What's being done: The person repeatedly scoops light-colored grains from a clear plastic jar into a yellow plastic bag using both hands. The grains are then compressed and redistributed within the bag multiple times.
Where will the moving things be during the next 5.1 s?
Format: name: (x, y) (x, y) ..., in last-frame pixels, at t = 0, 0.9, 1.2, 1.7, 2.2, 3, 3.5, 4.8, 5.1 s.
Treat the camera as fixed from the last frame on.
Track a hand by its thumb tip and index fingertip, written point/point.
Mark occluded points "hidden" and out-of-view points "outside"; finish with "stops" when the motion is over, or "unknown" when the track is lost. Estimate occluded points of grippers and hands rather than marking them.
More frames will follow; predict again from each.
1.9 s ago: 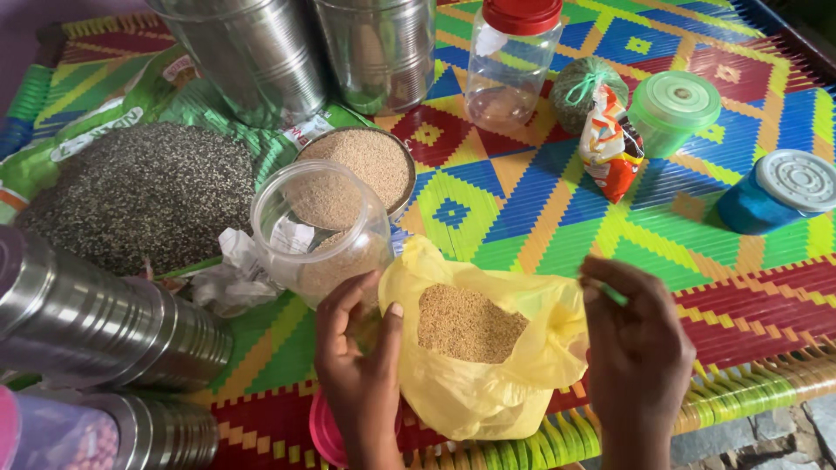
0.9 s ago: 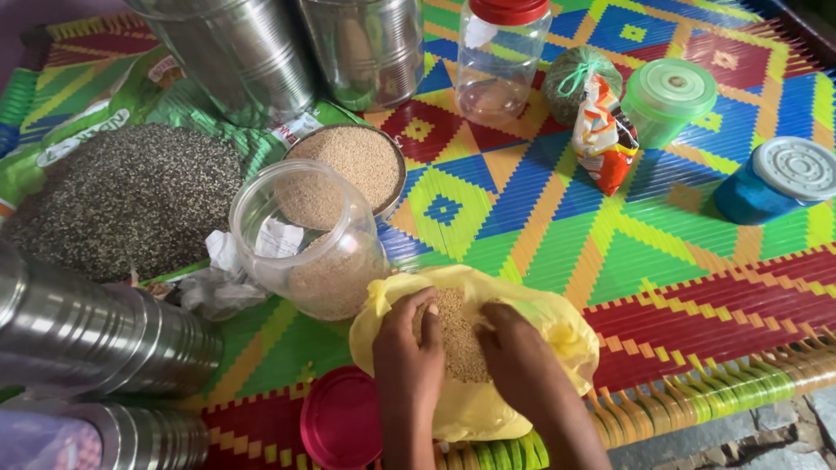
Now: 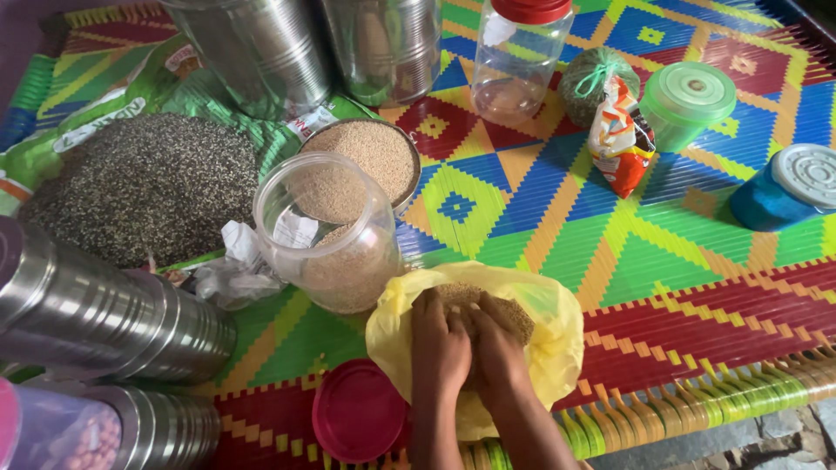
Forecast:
handful of light grains: (460, 303) (478, 323) (474, 329) (438, 316) (284, 169) (298, 183) hidden hidden hidden
left hand: (450, 304)/(432, 277) (419, 296)/(458, 288) (415, 298)/(453, 294) (362, 294)/(405, 283) (192, 152)/(237, 140) (246, 168)/(280, 146) (328, 204)/(367, 177) (439, 285)/(446, 294) (451, 273)/(459, 293)
right hand: (476, 312)/(480, 296) (519, 298)/(502, 287) (514, 302)/(498, 293) (480, 271)/(461, 271) (317, 110)/(295, 110) (306, 149)/(285, 146) (454, 171)/(427, 158) (493, 307)/(492, 300) (479, 403)/(466, 348)

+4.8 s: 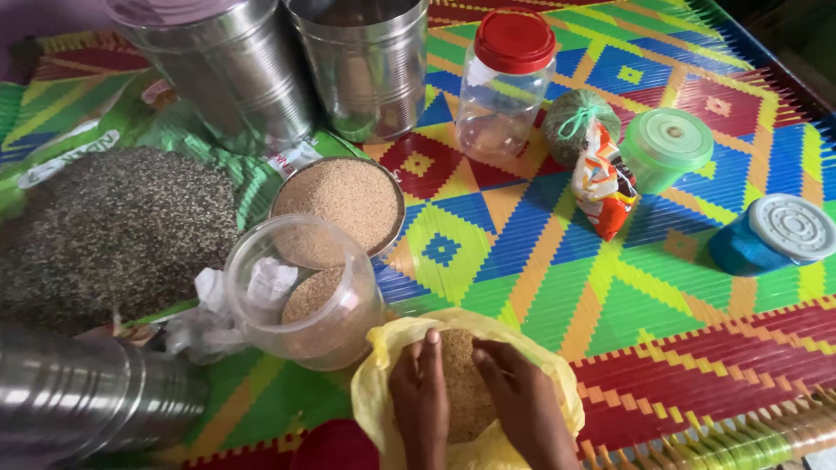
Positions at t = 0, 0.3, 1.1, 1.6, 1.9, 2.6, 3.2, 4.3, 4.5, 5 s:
yellow plastic bag of grains: (466, 394) (463, 391) (466, 390) (458, 378) (467, 340) (477, 336) (486, 331) stops
handful of light grains: hidden hidden hidden hidden hidden hidden (470, 343) (490, 341) (495, 341) (416, 293)
left hand: (427, 336)/(434, 341) (440, 325)/(447, 342) (420, 315)/(436, 361) (407, 310)/(408, 324) (423, 322)/(420, 304) (447, 318)/(436, 295) (435, 317)/(442, 307) (442, 321)/(470, 306) (445, 318)/(475, 305) (339, 282)/(388, 256)
right hand: (482, 358)/(481, 346) (469, 466)/(455, 404) (520, 322)/(485, 332) (509, 282)/(486, 280) (499, 236)/(474, 240) (498, 348)/(503, 331) (500, 332)/(493, 313) (535, 322)/(510, 305) (539, 320)/(514, 305) (466, 258)/(439, 245)

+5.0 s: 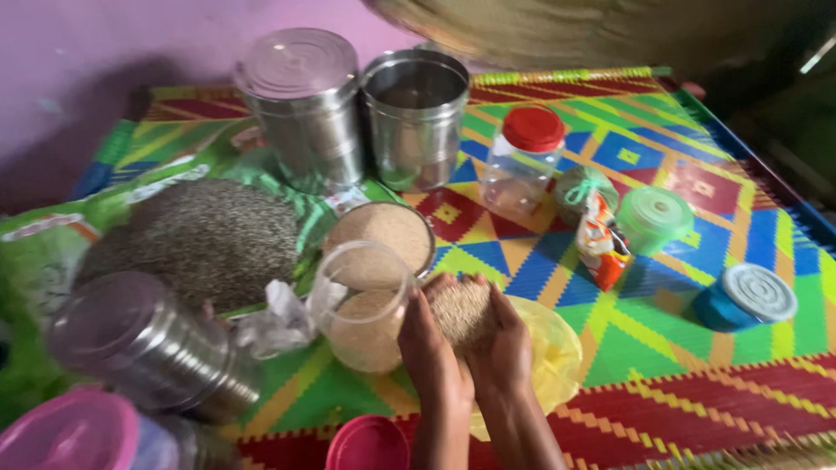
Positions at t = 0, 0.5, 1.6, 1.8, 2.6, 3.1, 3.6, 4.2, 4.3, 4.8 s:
handful of light grains: (461, 312) (356, 258) hidden hidden hidden hidden hidden hidden hidden hidden
left hand: (410, 296)/(444, 282) (310, 249)/(336, 234) (413, 283)/(435, 267) (466, 304)/(487, 294) (505, 338)/(504, 314) (497, 320)/(497, 303) (477, 338)/(469, 323) (482, 339)/(482, 321) (481, 337)/(482, 321) (471, 333)/(477, 320)
right hand: (498, 291)/(478, 279) (377, 231)/(362, 226) (491, 270)/(478, 266) (533, 299)/(517, 293) (522, 345)/(502, 334) (502, 354)/(484, 365) (509, 350)/(517, 332) (500, 357)/(521, 343) (499, 357)/(512, 349) (522, 345)/(508, 333)

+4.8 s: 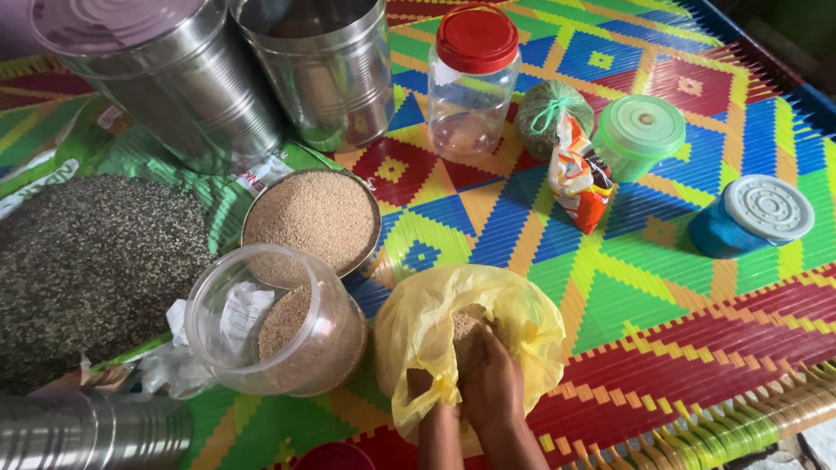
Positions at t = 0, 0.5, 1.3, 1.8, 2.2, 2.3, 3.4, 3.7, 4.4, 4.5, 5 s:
handful of light grains: (466, 339) (474, 342) (506, 351) (381, 302) (245, 280) (245, 281) hidden hidden hidden hidden hidden
left hand: (429, 320)/(436, 300) (422, 337)/(438, 317) (436, 324)/(481, 319) (276, 286)/(330, 269) (162, 276)/(195, 246) (167, 278)/(202, 248) (237, 253)/(255, 232) (408, 248)/(433, 227) (423, 315)/(433, 303) (436, 313)/(443, 304) (472, 313)/(477, 300)
right hand: (490, 326)/(473, 311) (506, 329)/(483, 313) (556, 321)/(532, 312) (435, 250)/(403, 244) (267, 228)/(235, 226) (264, 232)/(237, 234) (299, 227)/(276, 232) (473, 235)/(454, 235) (472, 315)/(460, 316) (474, 318)/(471, 311) (483, 330)/(482, 307)

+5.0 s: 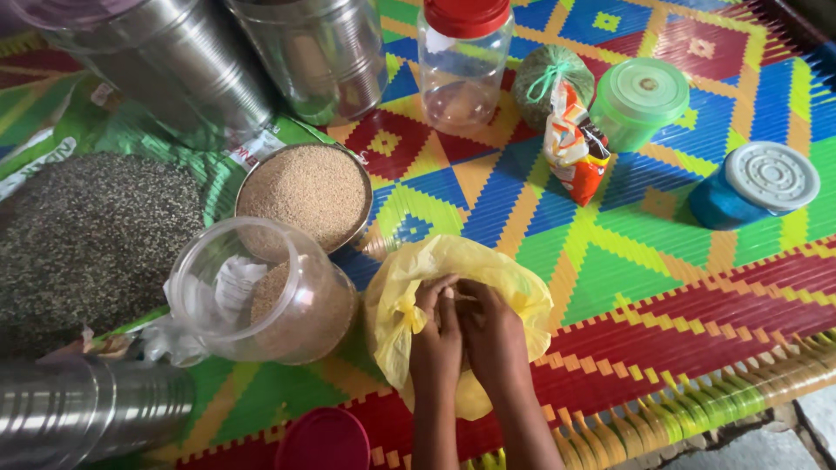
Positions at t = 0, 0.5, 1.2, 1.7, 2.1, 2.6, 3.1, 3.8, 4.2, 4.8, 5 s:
yellow plastic bag of grains: (456, 324) (462, 331) (462, 337) (430, 331) (440, 333) (443, 327) (441, 330) (438, 340) (444, 332) stops
left hand: (448, 290)/(454, 277) (468, 298)/(481, 269) (438, 343)/(428, 312) (364, 322)/(365, 299) (416, 330)/(430, 309) (426, 313)/(424, 294) (402, 315)/(412, 302) (408, 317)/(417, 294) (400, 316)/(414, 317) (431, 307)/(432, 292) (420, 305)/(418, 285)
right hand: (459, 308)/(459, 285) (477, 302)/(461, 285) (477, 325)/(466, 306) (516, 290)/(511, 267) (453, 318)/(446, 306) (449, 302)/(452, 288) (432, 396)/(424, 346) (447, 333)/(449, 310) (439, 334)/(459, 314) (472, 310)/(464, 290) (479, 308)/(464, 290)

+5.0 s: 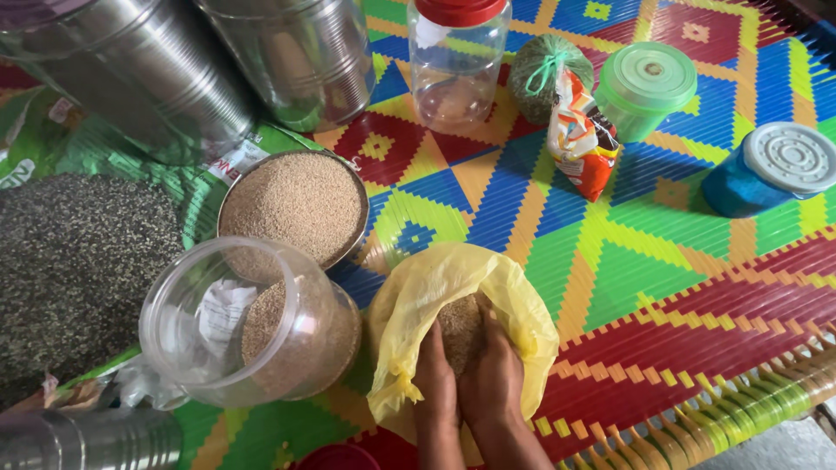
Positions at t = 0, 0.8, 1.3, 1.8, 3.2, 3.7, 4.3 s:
handful of light grains: (458, 333) (474, 346) (498, 352) (440, 361) hidden hidden hidden
left hand: (431, 317)/(425, 296) (429, 328)/(437, 305) (450, 324)/(471, 312) (362, 342)/(408, 327) (92, 289)/(129, 231) (421, 303)/(463, 272) (431, 311)/(440, 283)
right hand: (495, 316)/(475, 297) (507, 313)/(489, 314) (538, 321)/(523, 316) (489, 309)/(467, 307) (192, 235)/(167, 249) (518, 280)/(500, 288) (472, 315)/(452, 304)

